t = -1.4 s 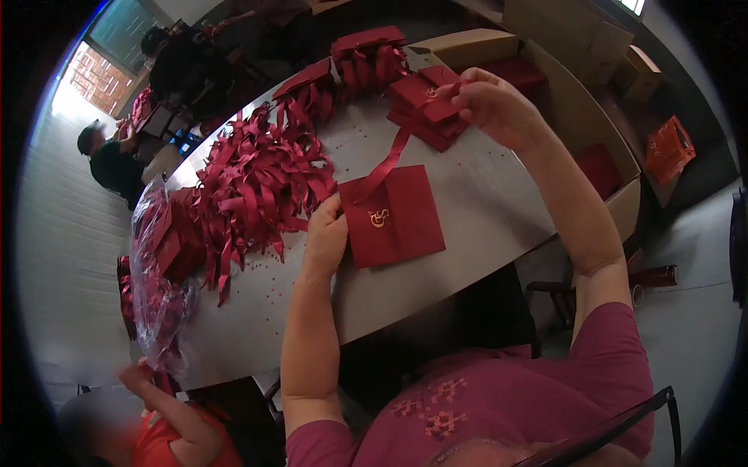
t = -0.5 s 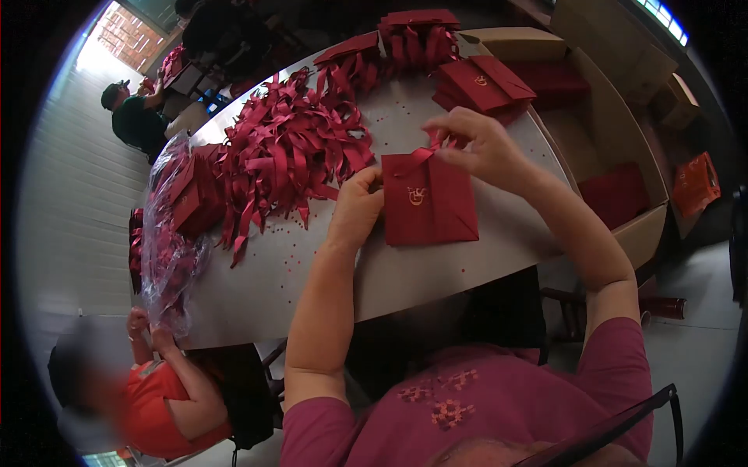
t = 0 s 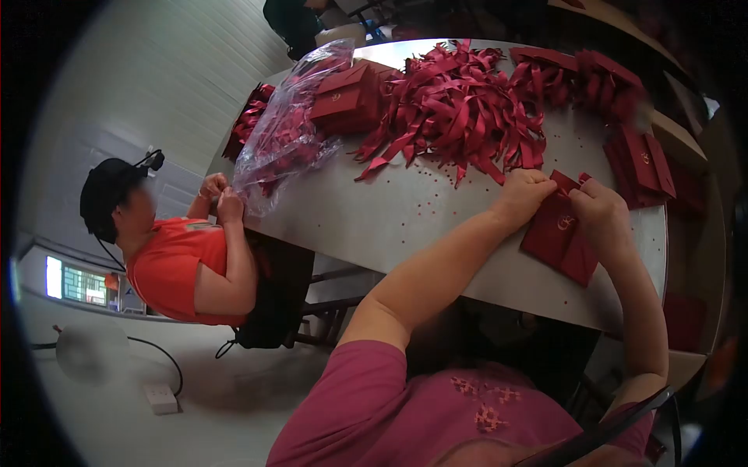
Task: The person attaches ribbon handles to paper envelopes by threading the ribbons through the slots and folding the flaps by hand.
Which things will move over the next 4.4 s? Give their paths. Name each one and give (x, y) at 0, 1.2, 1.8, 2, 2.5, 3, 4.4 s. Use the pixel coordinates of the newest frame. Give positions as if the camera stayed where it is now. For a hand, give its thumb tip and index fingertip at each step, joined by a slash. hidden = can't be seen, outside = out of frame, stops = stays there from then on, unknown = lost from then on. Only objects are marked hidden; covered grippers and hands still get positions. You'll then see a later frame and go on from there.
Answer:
red paper gift bag with gold logo: (563, 231) (559, 190) (573, 209) (564, 221) (556, 243) (563, 232) (562, 240)
red satin ribbon: (583, 180) (322, 286) hidden hidden hidden hidden hidden
red satin ribbon: hidden hidden hidden hidden (416, 133) (527, 89) (630, 244)
left hand: (553, 186)/(555, 192) (536, 184)/(542, 169) (549, 190)/(545, 172) (546, 187)/(550, 175) (557, 195)/(551, 165) (546, 198)/(546, 195) (550, 194)/(553, 190)
right hand: (581, 201)/(579, 199) (342, 290)/(336, 292) (499, 249)/(486, 234) (554, 131)/(552, 124) (431, 140)/(428, 135) (511, 51)/(499, 51) (565, 199)/(566, 196)

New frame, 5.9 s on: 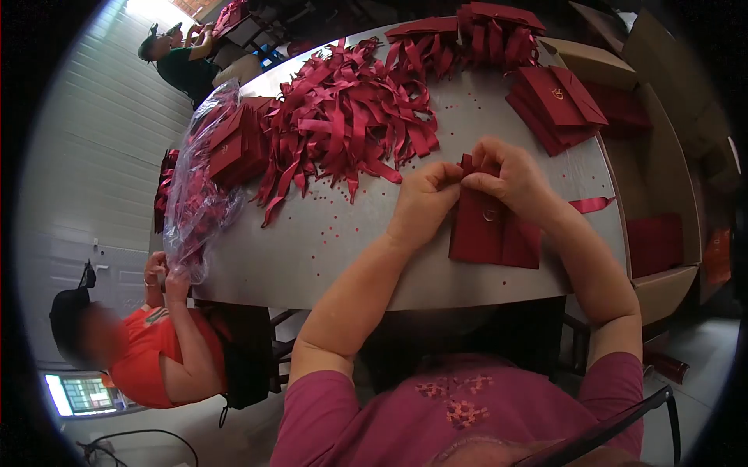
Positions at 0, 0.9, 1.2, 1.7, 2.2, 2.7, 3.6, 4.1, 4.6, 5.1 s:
red paper gift bag with gold logo: (497, 225) (494, 234) (490, 233) (487, 214) (486, 206) (499, 209) (471, 167) (475, 159) stops
red satin ribbon: (581, 205) (575, 207) (576, 206) (481, 170) (521, 172) (505, 147) (471, 139) (479, 129) stops
left hand: (461, 186)/(466, 176) (451, 196)/(452, 189) (446, 193)/(446, 189) (416, 172)/(413, 174) (408, 167)/(406, 168) (456, 206)/(443, 202) (448, 184)/(446, 178) (448, 178)/(443, 164) (462, 179)/(457, 164) (457, 172)/(457, 171)
right hand: (472, 183)/(478, 170) (472, 215)/(455, 164) (474, 214)/(466, 178) (483, 183)/(477, 144) (608, 199)/(598, 182) (577, 104)/(554, 77) (479, 179)/(476, 173) (483, 173)/(479, 173) (485, 186)/(486, 186) (478, 184)/(484, 181)

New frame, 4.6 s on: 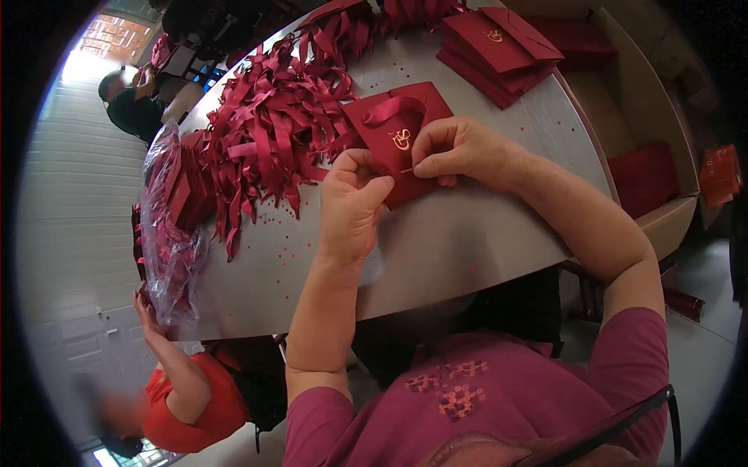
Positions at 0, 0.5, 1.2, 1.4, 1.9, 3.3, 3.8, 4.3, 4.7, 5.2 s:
red paper gift bag with gold logo: (406, 142) (404, 141) (414, 144) (422, 131) (425, 135) (434, 191) stops
red satin ribbon: (403, 105) (401, 106) (418, 111) (423, 111) (429, 113) (403, 156) (405, 160) (407, 161) (408, 162) (383, 197)
left hand: (391, 170)/(382, 153) (385, 162)/(386, 161) (398, 169)/(404, 169) (402, 172)/(410, 173) (406, 191)/(412, 182) (354, 239)/(347, 247) (343, 213)/(336, 201) (355, 209)/(353, 188) (355, 207)/(351, 200) (320, 230)/(316, 227)
right hand: (420, 170)/(422, 168) (413, 169)/(420, 163) (429, 174)/(434, 166) (421, 179)/(425, 173) (423, 176)/(421, 169) (419, 158)/(392, 129) (417, 153)/(397, 138) (417, 151)/(397, 139) (419, 144)/(402, 139) (409, 159)/(404, 154)

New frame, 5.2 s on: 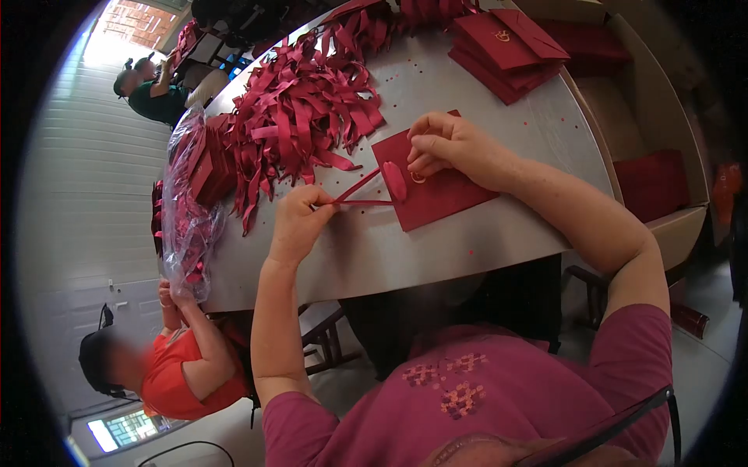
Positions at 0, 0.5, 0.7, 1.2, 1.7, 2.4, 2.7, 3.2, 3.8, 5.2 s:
red paper gift bag with gold logo: (435, 179) (378, 148) (401, 180) (436, 202) (441, 196) (445, 197) (438, 195) (455, 172) (443, 176) (480, 181)
red satin ribbon: (392, 181) (325, 188) (332, 189) (360, 210) (335, 215) (337, 200) hidden hidden hidden (362, 167)
red satin ribbon: hidden hidden hidden (327, 163) (301, 70) (425, 127) (587, 197) (606, 195) (554, 175) (600, 193)
left hand: (331, 207)/(327, 205) (302, 217)/(299, 217) (294, 226)/(297, 226) (341, 226)/(339, 221) (408, 189)/(391, 186) (404, 174)/(399, 180) (399, 156)/(400, 151) (405, 140)/(409, 133) (404, 134)/(404, 135) (426, 154)/(427, 142)
right hand: (413, 144)/(410, 141) (433, 183)/(423, 179) (422, 96)/(411, 85) (361, 168)/(353, 172) (297, 61)/(296, 65) (435, 127)/(426, 119) (437, 145)/(433, 137) (442, 127)/(438, 121) (431, 148)/(427, 142) (446, 150)/(442, 137)

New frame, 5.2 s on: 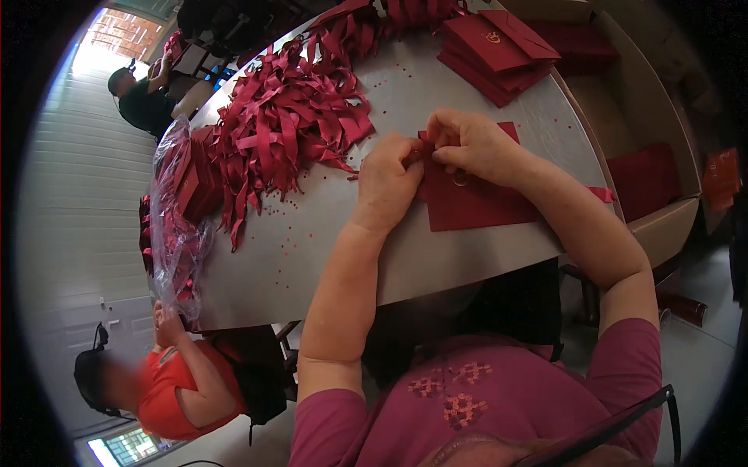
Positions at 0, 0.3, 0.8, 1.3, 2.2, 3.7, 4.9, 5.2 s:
red paper gift bag with gold logo: (477, 187) (478, 188) (475, 189) (476, 189) (433, 151) (444, 164) (460, 144) (454, 138)
red satin ribbon: (598, 194) (599, 194) (447, 155) (449, 155) (470, 135) (421, 178) (421, 117) (422, 112)
left hand: (419, 161)/(420, 149) (420, 161)/(418, 153) (413, 165)/(409, 156) (420, 164)/(426, 152) (376, 151)/(370, 154) (382, 136)/(379, 138) (406, 152)/(397, 147) (402, 150)/(395, 143)
right hand: (440, 156)/(436, 143) (441, 157)/(438, 142) (446, 169)/(441, 144) (445, 153)/(436, 145) (562, 146)/(547, 123) (439, 181)/(438, 172) (438, 166)/(444, 164) (437, 154)/(443, 153)

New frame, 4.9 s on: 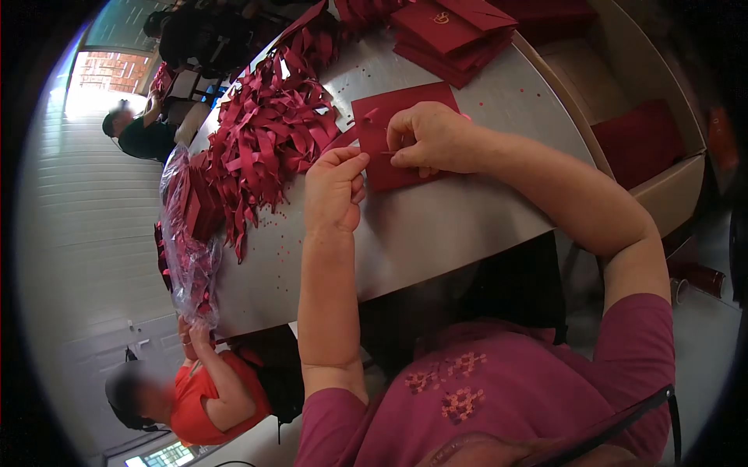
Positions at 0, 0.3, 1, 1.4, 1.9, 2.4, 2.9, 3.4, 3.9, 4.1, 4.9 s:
red paper gift bag with gold logo: (407, 138) (398, 136) (386, 146) (390, 140) (389, 137) (392, 124) (398, 122) (411, 126) (407, 131) (409, 131) (400, 128)
red satin ribbon: (373, 117) (373, 112) (373, 127) (369, 120) (371, 118) (384, 109) (389, 108) (433, 130) (441, 118) (441, 112) (418, 116)
left hand: (365, 153)/(357, 150) (358, 152)/(352, 148) (373, 178)/(369, 144) (368, 157)/(357, 145) (373, 156)/(365, 150) (373, 161)/(368, 146) (381, 166)/(381, 141) (379, 163)/(385, 153) (384, 169)/(388, 160) (385, 169)/(389, 160) (375, 168)/(373, 163)
right hand: (393, 162)/(402, 158) (389, 152)/(397, 149) (392, 151)/(394, 148) (390, 150)/(388, 147) (396, 161)/(389, 155) (395, 161)/(392, 153) (394, 158)/(392, 148) (434, 86)/(462, 81) (422, 94)/(431, 90) (426, 83)/(434, 74) (401, 85)/(408, 88)

